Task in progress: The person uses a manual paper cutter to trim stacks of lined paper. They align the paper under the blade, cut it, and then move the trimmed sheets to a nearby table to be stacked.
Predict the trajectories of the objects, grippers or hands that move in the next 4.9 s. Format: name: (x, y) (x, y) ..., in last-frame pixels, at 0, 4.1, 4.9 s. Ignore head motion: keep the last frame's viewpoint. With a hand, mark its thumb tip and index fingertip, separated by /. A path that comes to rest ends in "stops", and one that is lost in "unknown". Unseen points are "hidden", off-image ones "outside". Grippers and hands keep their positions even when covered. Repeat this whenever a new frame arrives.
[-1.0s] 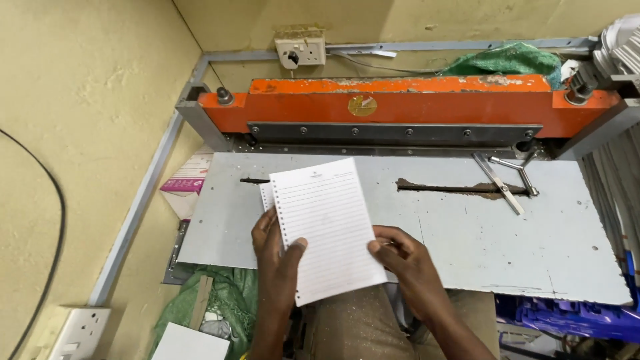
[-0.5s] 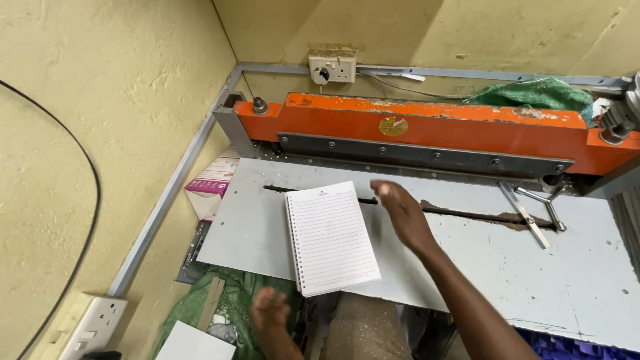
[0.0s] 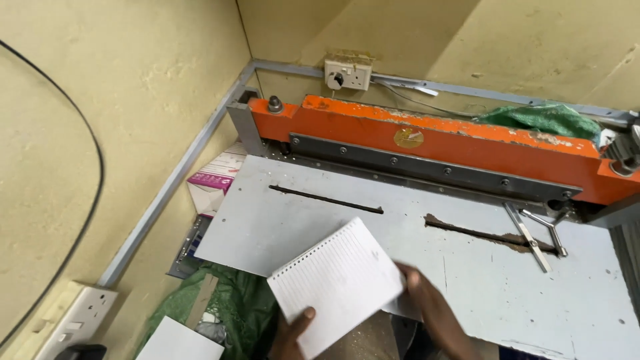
left hand: (310, 313)/(303, 283) outside/(544, 350) outside/(553, 356)

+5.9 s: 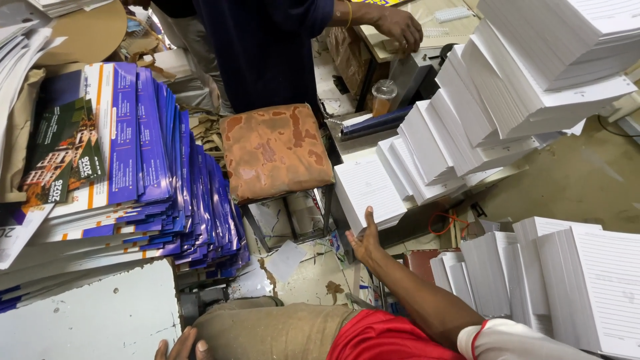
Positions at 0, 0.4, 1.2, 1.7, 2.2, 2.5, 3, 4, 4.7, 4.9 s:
thick stack of lined paper: (368, 193) (367, 194) (381, 221) (339, 246) (286, 348) outside outside outside outside outside
left hand: (202, 340)/(191, 334) (200, 338)/(190, 332) (199, 340)/(193, 330) (207, 345)/(199, 327) outside/(233, 359) outside outside outside outside outside
right hand: (370, 206)/(373, 221) (371, 210)/(374, 213) (392, 228)/(410, 232) (350, 249)/(374, 216) (318, 302)/(289, 268) outside outside outside outside outside

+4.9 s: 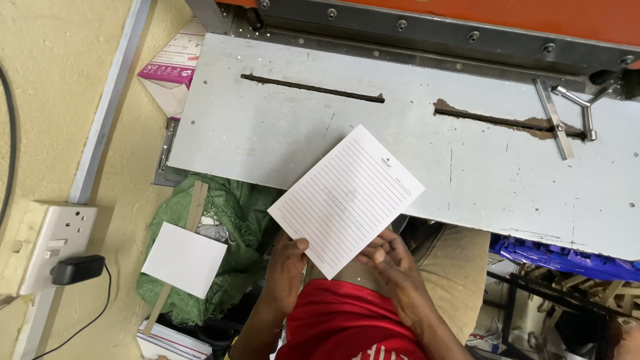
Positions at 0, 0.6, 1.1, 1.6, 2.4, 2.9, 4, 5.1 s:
thick stack of lined paper: (346, 201) (336, 158) (320, 123) (319, 201) (399, 205) (392, 209) (280, 88) (281, 90)
left hand: (304, 243)/(308, 217) (280, 154)/(288, 145) (264, 115)/(273, 115) (257, 200)/(267, 174) (309, 194)/(310, 216) (314, 206)/(315, 218) (234, 71)/(237, 81) (271, 103)/(270, 104)
right hand: (375, 253)/(375, 231) (371, 207)/(390, 183) (360, 176)/(373, 158) (408, 213)/(362, 215) (480, 199)/(481, 217) (467, 206)/(465, 222) (312, 84)/(335, 117) (394, 101)/(381, 104)

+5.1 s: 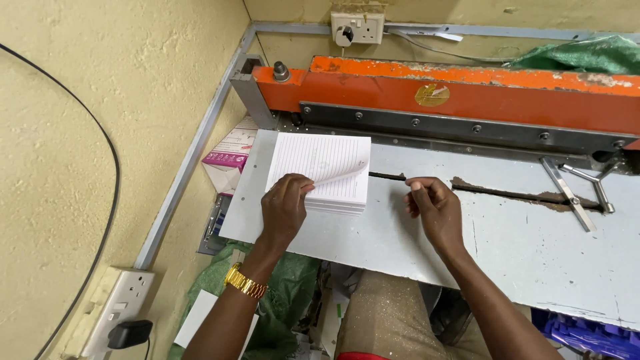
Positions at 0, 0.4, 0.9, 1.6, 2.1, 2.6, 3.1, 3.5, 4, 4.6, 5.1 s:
thin batch of lined sheets: (322, 165) (323, 159) (445, 234) (467, 235) (494, 176) (495, 166) (498, 166) (497, 166) (497, 166) outside outside
left hand: (311, 184)/(310, 184) (280, 208)/(282, 201) (393, 232)/(401, 220) (437, 214)/(431, 213) (462, 171)/(445, 168) (453, 172)/(442, 164) (456, 170)/(446, 161) (455, 170)/(445, 161) (455, 170)/(445, 161) (356, 200)/(353, 191) (335, 194)/(337, 194)
right hand: (414, 182)/(404, 184) (356, 159)/(349, 153) (489, 250)/(480, 237) (508, 269)/(498, 261) (522, 205)/(507, 207) (520, 190)/(509, 191) (521, 187)/(508, 190) (522, 186)/(507, 190) (526, 184)/(511, 188) outside (581, 306)/(574, 278)

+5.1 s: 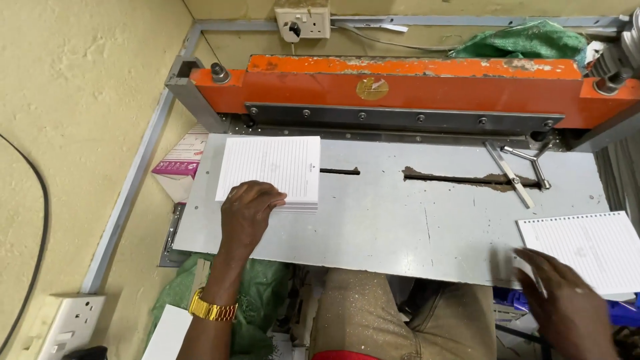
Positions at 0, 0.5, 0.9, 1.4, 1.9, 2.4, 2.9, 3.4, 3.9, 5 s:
thin batch of lined sheets: hidden (269, 165) (345, 239) (402, 233) (422, 205) (439, 159) (441, 154) (437, 154) (439, 153) (440, 163)
left hand: (282, 198)/(283, 197) (274, 195)/(274, 194) (293, 228)/(307, 220) (361, 229)/(362, 221) (391, 193)/(384, 183) (399, 172)/(392, 168) (401, 161)/(393, 153) (399, 161)/(391, 153) (410, 159)/(398, 151) (405, 178)/(394, 169)
right hand: (519, 282)/(512, 256) (304, 157)/(300, 162) (385, 233)/(375, 225) (429, 244)/(429, 239) (452, 243)/(438, 252) (465, 181)/(456, 183) (465, 173)/(455, 175) (461, 172)/(453, 175) (469, 168)/(463, 168) (479, 185)/(473, 185)

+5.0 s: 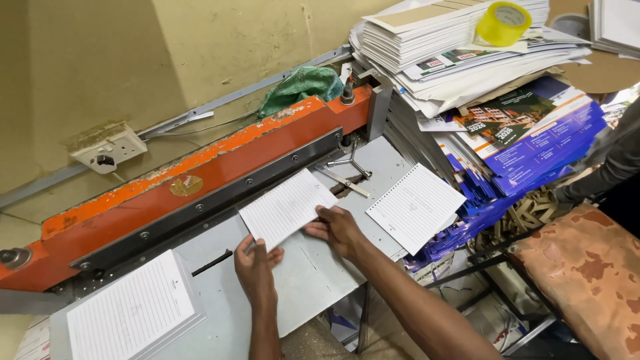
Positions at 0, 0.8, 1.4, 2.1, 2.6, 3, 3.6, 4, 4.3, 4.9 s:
thin batch of lined sheets: (287, 209) (419, 202) stops
thin batch of lined sheets: hidden hidden (115, 315) (278, 286) (290, 237) (291, 203) (288, 197) stops
left hand: (261, 242)/(254, 237) (163, 334)/(156, 331) (143, 357)/(131, 355) (238, 313)/(238, 298) (257, 245)/(258, 240) (261, 229)/(258, 230) (258, 227)/(251, 222) stops
right hand: (320, 210)/(319, 211) (404, 249)/(393, 225) (141, 282)/(145, 290) (305, 280)/(304, 270) (317, 252)/(315, 262) (316, 212)/(313, 215) (310, 204)/(308, 210) stops

